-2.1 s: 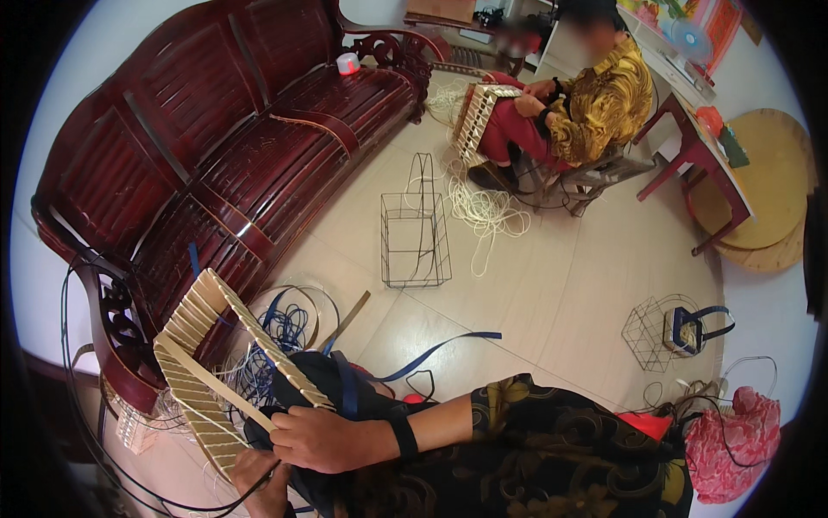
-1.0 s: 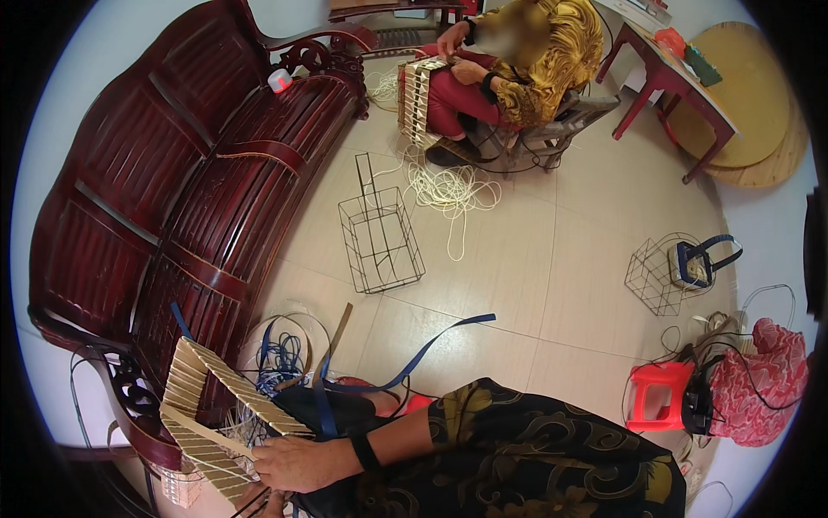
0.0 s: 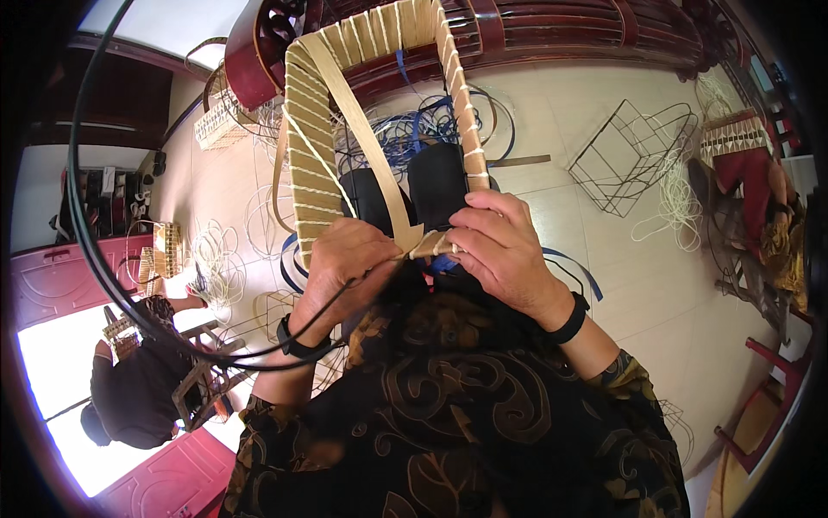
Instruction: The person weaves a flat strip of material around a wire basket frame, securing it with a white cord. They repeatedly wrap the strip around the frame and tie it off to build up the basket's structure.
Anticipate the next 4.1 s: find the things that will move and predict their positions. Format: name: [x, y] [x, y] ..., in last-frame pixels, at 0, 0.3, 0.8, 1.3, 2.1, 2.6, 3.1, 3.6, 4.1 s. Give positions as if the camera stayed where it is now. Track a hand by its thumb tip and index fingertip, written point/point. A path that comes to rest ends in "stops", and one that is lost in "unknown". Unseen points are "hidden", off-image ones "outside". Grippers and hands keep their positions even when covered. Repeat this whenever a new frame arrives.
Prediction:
woven wire-frame basket with black handle: [386, 136] [372, 144] [369, 144] [361, 148] [371, 145] [374, 148] [370, 145] stops
flat tan weaving strip: [365, 136] [351, 140] [352, 132] [345, 133] [356, 137] [348, 127] stops
white cord: [321, 162] [310, 171] [308, 173] [307, 174] [305, 179] [309, 183] [307, 180] [301, 174] [308, 180]
right hand: [458, 255]/[453, 238] [449, 268]/[445, 242] [430, 272]/[419, 251] [428, 274]/[416, 246] [402, 230]/[414, 223] [399, 223]/[407, 230] [395, 211]/[403, 224] [392, 210]/[398, 223] [391, 225]/[407, 228]

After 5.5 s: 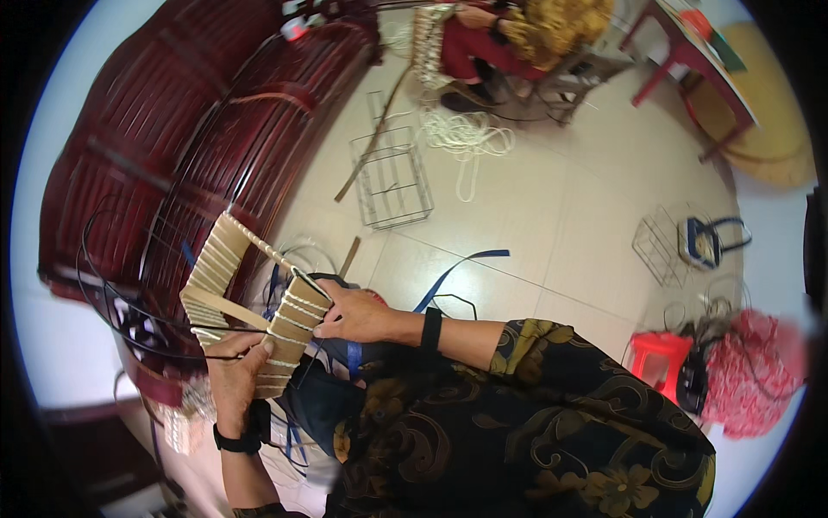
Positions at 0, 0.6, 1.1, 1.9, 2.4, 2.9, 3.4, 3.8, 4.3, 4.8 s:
woven wire-frame basket with black handle: [252, 300] [286, 247] [383, 236] [509, 222] [516, 219] [531, 222] [534, 233] [524, 224] [549, 229] [558, 242]
flat tan weaving strip: [226, 308] [260, 249] [355, 229] [490, 204] [492, 204] [518, 207] [525, 213] [520, 207] [543, 217] [556, 223]
white cord: hidden hidden hidden [450, 205] [457, 210] [480, 216] [514, 218] [479, 203] [510, 222] [539, 241]
left hand: [267, 348]/[265, 340] [308, 340]/[310, 329] [404, 330]/[406, 321] [510, 303]/[508, 295] [519, 312]/[511, 299] [536, 307]/[525, 305] [521, 284]/[539, 266] [480, 261]/[498, 246] [517, 252]/[549, 211] [545, 279]/[505, 232]
right hand: [316, 335]/[315, 283] [361, 329]/[378, 272] [435, 318]/[471, 277] [526, 322]/[539, 306] [525, 311]/[531, 303] [535, 309]/[538, 299] [547, 319]/[551, 309] [532, 315]/[540, 304] [559, 313]/[569, 305] [578, 320]/[584, 312]

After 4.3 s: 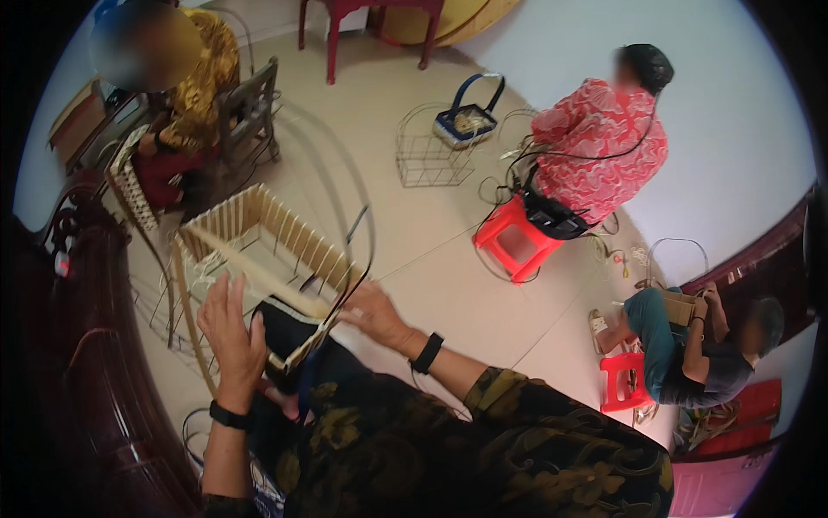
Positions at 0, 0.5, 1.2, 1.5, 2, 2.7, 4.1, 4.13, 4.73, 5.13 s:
woven wire-frame basket with black handle: [267, 275] [278, 277] [287, 253] [298, 250] [316, 248] [315, 252] [237, 295] [236, 294] [219, 307] [219, 308]
flat tan weaving strip: [255, 272] [270, 264] [281, 239] [298, 236] [321, 234] [327, 238] [223, 299] [221, 299] [198, 313] [199, 314]
white cord: [242, 297] [271, 288] [281, 261] [292, 255] [308, 246] [309, 248] [221, 323] [220, 323] [199, 339] [198, 339]
left hand: [252, 317]/[235, 274] [280, 317]/[248, 305] [294, 296]/[254, 282] [303, 287]/[262, 272] [321, 267]/[288, 258] [318, 267]/[300, 255] [282, 379]/[272, 350] [281, 377]/[270, 350] [268, 374]/[262, 368] [265, 377]/[260, 372]
right hand: [337, 317]/[337, 304] [357, 305]/[353, 297] [369, 282]/[367, 275] [374, 283]/[373, 276] [382, 280]/[382, 273] [384, 281]/[383, 272] [298, 355]/[294, 353] [296, 355]/[292, 353] [280, 365]/[273, 360] [280, 367]/[273, 364]

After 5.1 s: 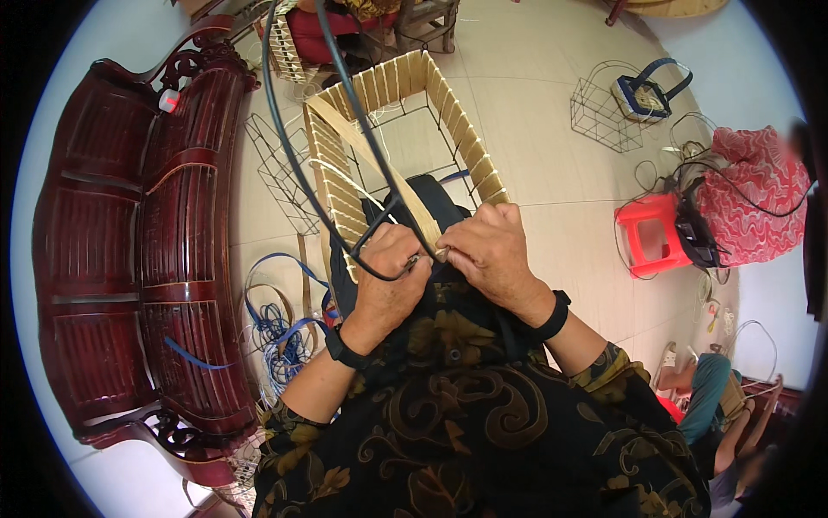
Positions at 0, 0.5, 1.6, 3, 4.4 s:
woven wire-frame basket with black handle: [404, 162] [398, 162] [395, 159] [392, 161] [387, 271]
flat tan weaving strip: [373, 161] [377, 173] [374, 168] [371, 171] [348, 245]
left hand: [426, 258]/[426, 251] [429, 264]/[426, 256] [427, 266]/[420, 227] [423, 249]/[423, 244] [391, 323]/[387, 307]
right hand: [448, 253]/[446, 247] [442, 258]/[441, 252] [442, 251]/[438, 249] [466, 235]/[465, 227] [418, 306]/[395, 305]

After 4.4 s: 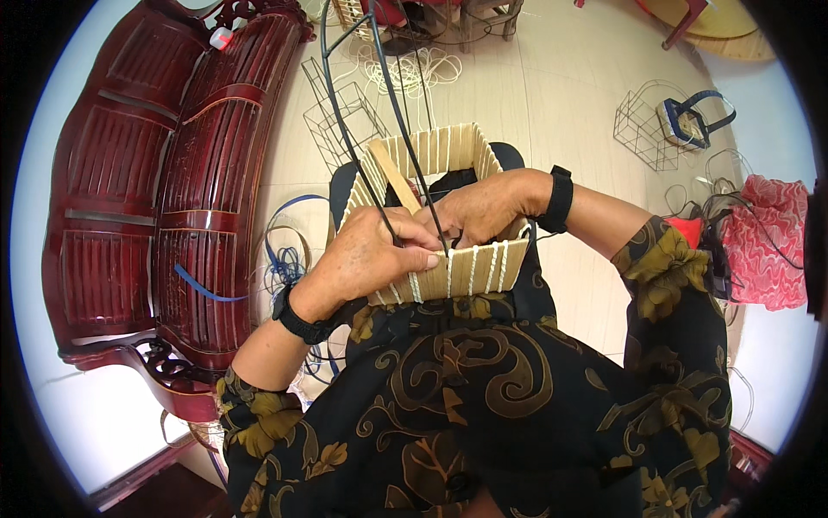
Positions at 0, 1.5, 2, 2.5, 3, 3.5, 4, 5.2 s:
woven wire-frame basket with black handle: [435, 214] [423, 208] [422, 214] [417, 217] stops
flat tan weaving strip: [399, 184] [419, 168] [414, 184] [417, 183] [433, 200] stops
white cord: hidden [386, 205] [386, 210] [378, 203] stops
left hand: [432, 262]/[430, 247] [433, 269]/[440, 255] [430, 270]/[438, 255] [428, 273]/[438, 254] [416, 276]/[435, 234] [405, 271]/[406, 247] [405, 273]/[412, 255] [410, 278]/[420, 253]
right hand: [455, 256]/[433, 252] [447, 207]/[432, 191] [439, 220]/[411, 209] [431, 229]/[408, 220] [427, 228]/[415, 219] [426, 220]/[414, 210] stops

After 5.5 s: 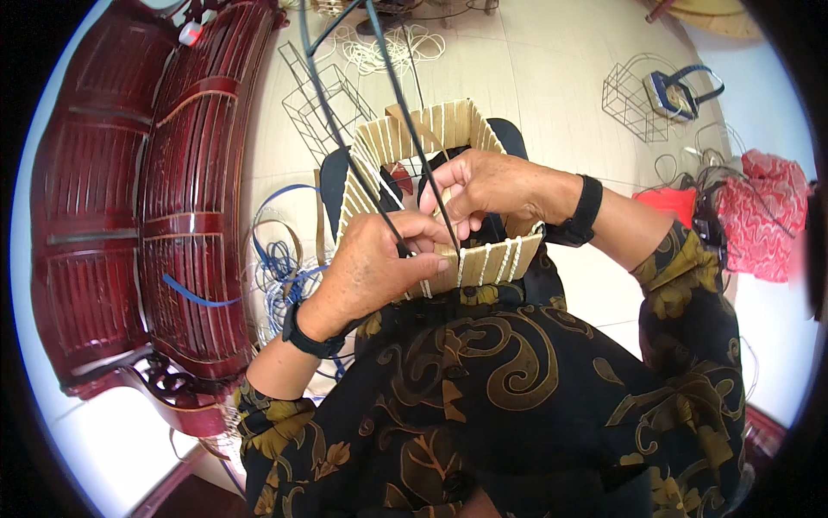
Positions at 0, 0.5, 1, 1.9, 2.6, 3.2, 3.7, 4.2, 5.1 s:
woven wire-frame basket with black handle: [433, 198] [440, 199] [438, 200] [374, 237] [310, 307] [300, 351] [303, 355] [296, 358] [292, 351]
flat tan weaving strip: [444, 192] [421, 156] [421, 169] [375, 236] [320, 313] [291, 345] [274, 355] [274, 355] [287, 324]
white cord: [387, 189] hidden hidden hidden hidden [291, 382] stops
left hand: [441, 267]/[441, 249] [442, 269]/[446, 255] [451, 268]/[449, 265] [425, 319]/[423, 314] [389, 373]/[387, 367] [361, 375]/[364, 369] [349, 359]/[357, 358] [350, 359]/[352, 359] [359, 367]/[362, 372]
right hand: [439, 220]/[429, 215] [450, 248]/[432, 253] [460, 256]/[449, 255] [458, 290]/[454, 278] [402, 348]/[400, 336] [378, 369]/[366, 353] [370, 354]/[347, 347] [362, 355]/[343, 343] [285, 332]/[276, 324]

